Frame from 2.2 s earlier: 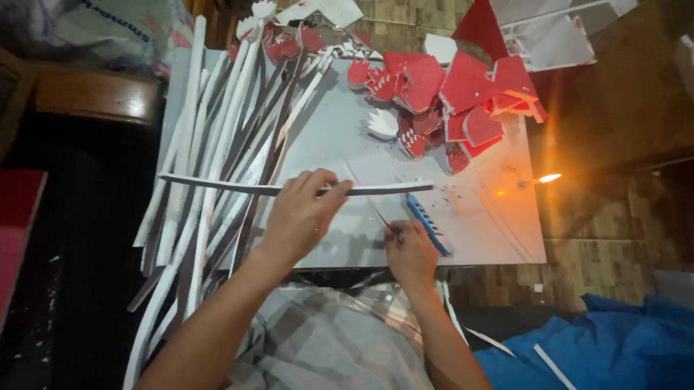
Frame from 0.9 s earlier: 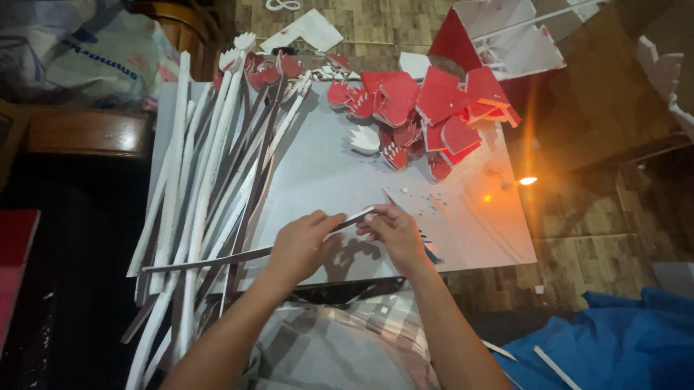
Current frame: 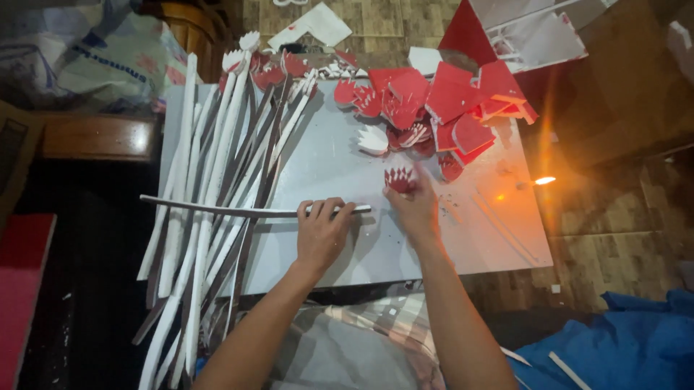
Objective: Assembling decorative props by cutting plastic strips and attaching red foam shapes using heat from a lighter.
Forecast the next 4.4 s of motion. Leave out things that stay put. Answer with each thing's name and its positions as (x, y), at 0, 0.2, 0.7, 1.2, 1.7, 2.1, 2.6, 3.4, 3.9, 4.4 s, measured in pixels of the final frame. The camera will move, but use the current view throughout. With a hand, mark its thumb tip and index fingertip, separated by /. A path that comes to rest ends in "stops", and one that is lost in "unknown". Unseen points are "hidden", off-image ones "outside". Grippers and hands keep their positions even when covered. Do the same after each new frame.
long dark-and-white foam strip: (256, 212) (256, 226) (255, 216) (255, 220) (258, 230) (345, 201) (353, 189) (347, 188) stops
blue utility knife: (419, 242) (419, 242) (419, 242) (419, 242) (419, 242) (419, 242) (427, 233) (407, 233) (417, 238) (409, 239)
red foam tulip shape: (400, 180) (398, 201) (391, 204) (389, 204) (390, 201) (427, 162) stops
left hand: (351, 216)/(353, 207) (354, 216)/(353, 206) (355, 214)/(359, 206) (354, 214)/(356, 207) (355, 215)/(356, 208) (376, 264)/(391, 247) (381, 261)/(399, 240) (364, 216)/(349, 187) (364, 217)/(349, 188) (364, 224)/(353, 192)
right hand: (388, 193)/(415, 167) (382, 206)/(395, 196) (391, 207)/(387, 208) (389, 209)/(384, 208) (389, 207)/(383, 206) (431, 179)/(445, 176) (426, 253)/(437, 238) (401, 267)/(398, 243) (415, 278)/(414, 255) (408, 284)/(407, 255)

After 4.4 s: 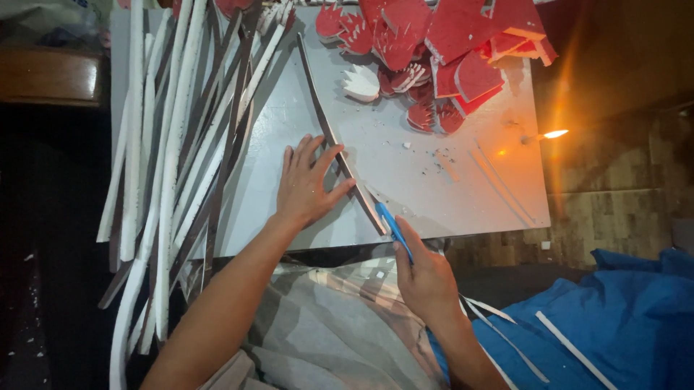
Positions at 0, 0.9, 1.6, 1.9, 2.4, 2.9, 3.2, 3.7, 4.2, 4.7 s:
blue utility knife: (391, 225) (382, 215) (383, 218) (388, 222) (385, 218) (386, 218) (391, 225) (397, 249) (417, 186) (407, 183)
left hand: (351, 184)/(339, 148) (356, 179)/(340, 139) (357, 177)/(339, 138) (357, 177)/(339, 138) (362, 192)/(337, 136) (363, 192)/(337, 136) (363, 192)/(337, 136) (357, 196)/(335, 136) (357, 198)/(352, 165) (351, 201)/(355, 184)
right hand: (398, 250)/(398, 219) (390, 237)/(387, 209) (396, 241)/(391, 217) (401, 241)/(393, 218) (396, 240)/(390, 216) (398, 241)/(387, 219) (401, 247)/(392, 225) (413, 280)/(408, 248) (425, 213)/(423, 186) (361, 204)/(364, 196)

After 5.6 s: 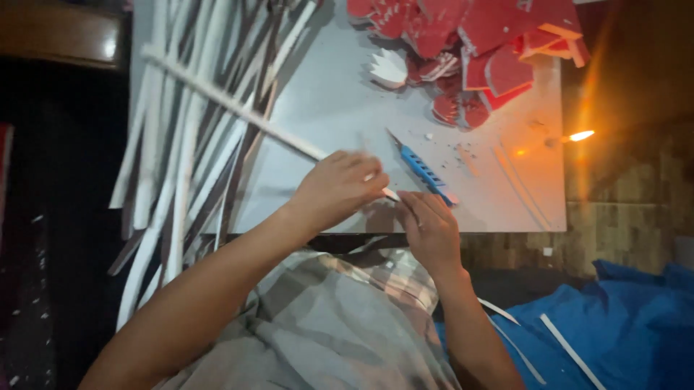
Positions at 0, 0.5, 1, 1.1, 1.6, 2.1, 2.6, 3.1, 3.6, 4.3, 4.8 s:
long dark-and-white foam strip: (271, 130) (289, 130) (231, 105) (228, 106) (228, 111) (245, 105) (253, 111) (271, 107) (266, 105) (264, 105) (234, 89)
blue utility knife: (423, 171) (423, 171) (400, 189) (387, 206) (368, 209) (368, 204) (362, 202) (362, 200) (364, 199) (367, 193) (436, 233)
left hand: (382, 190)/(380, 182) (361, 190)/(355, 179) (355, 179)/(349, 160) (356, 179)/(348, 159) (354, 178)/(347, 152) (356, 180)/(346, 149) (352, 178)/(340, 144) (349, 179)/(341, 144) (350, 177)/(340, 145) (350, 177)/(340, 143) (350, 176)/(342, 158)
right hand: (399, 205)/(398, 195) (377, 190)/(376, 185) (403, 214)/(411, 193) (390, 230)/(396, 196) (372, 240)/(371, 205) (376, 234)/(373, 199) (371, 234)/(369, 199) (372, 230)/(370, 197) (375, 231)/(372, 199) (377, 225)/(375, 191) (439, 253)/(438, 226)

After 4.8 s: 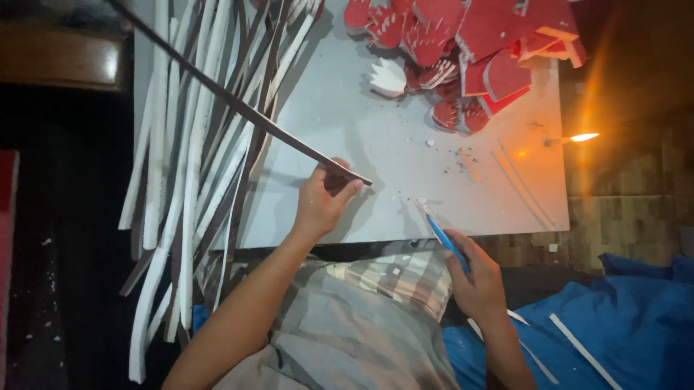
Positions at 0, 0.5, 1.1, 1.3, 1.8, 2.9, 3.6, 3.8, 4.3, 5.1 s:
long dark-and-white foam strip: (241, 106) (218, 177) (233, 173) (270, 193) (211, 181) (228, 169) (240, 172) stops
blue utility knife: (446, 241) (431, 207) (464, 193) (464, 193) (430, 193) (316, 120) stops
red foam tulip shape: (446, 115) (446, 115) (446, 115) (446, 115) (446, 115) (446, 115) (394, 182) (389, 185) (389, 187) (416, 142)
left hand: (358, 186)/(348, 168) (362, 182)/(346, 176) (367, 203)/(364, 188) (371, 228)/(370, 218) (331, 173)/(336, 162) (345, 178)/(351, 169) (357, 188)/(361, 178) stops
right hand: (449, 260)/(447, 232) (438, 216)/(437, 205) (383, 196)/(380, 188) (399, 181)/(395, 172) (446, 211)/(447, 184) (451, 123)/(466, 107) (386, 195)/(401, 167) (380, 197)/(394, 166) (379, 198)/(393, 170) (411, 154)/(433, 125)

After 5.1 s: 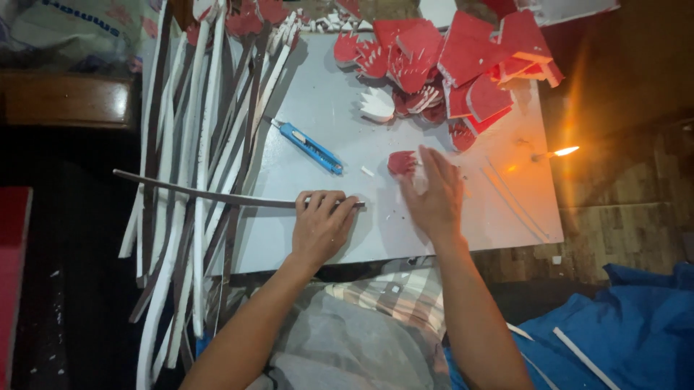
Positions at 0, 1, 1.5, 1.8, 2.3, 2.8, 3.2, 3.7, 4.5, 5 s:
short translucent glue stick: hidden (554, 173) (555, 172) (556, 173) (555, 172) (558, 172) (481, 191) (380, 216) stops
right hand: (401, 177)/(421, 148) (561, 181)/(557, 184) (562, 176)/(559, 178) (561, 177)/(560, 177) (558, 179)/(558, 177) (561, 176)/(559, 178) (466, 209)/(453, 199) (385, 232)/(381, 219) (385, 226)/(378, 218) (396, 219)/(386, 214)

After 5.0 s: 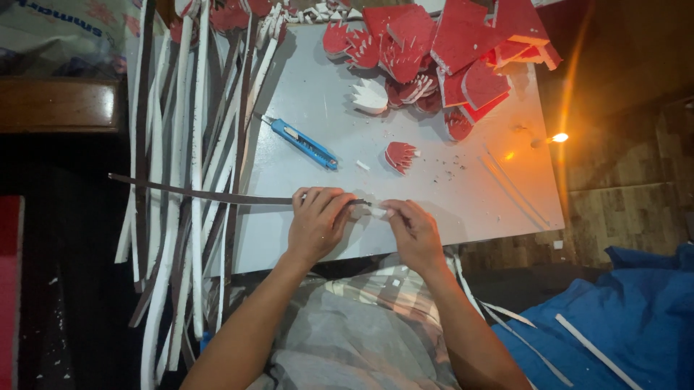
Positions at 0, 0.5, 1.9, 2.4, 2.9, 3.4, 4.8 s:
long dark-and-white foam strip: (236, 198) (236, 198) (233, 201) (233, 201) (234, 200) (234, 201) (263, 198)
red foam tulip shape: (401, 156) (401, 156) (383, 196) (377, 201) (376, 203) (376, 203) (399, 197)
short translucent glue stick: (376, 210) (376, 206) (455, 189) (455, 189) (455, 189) (455, 189) hidden
right hand: (391, 212)/(381, 207) (389, 205)/(378, 204) (384, 215)/(382, 178) (378, 219)/(376, 185) (377, 221)/(375, 187) (374, 220)/(375, 188) (399, 215)/(398, 179)

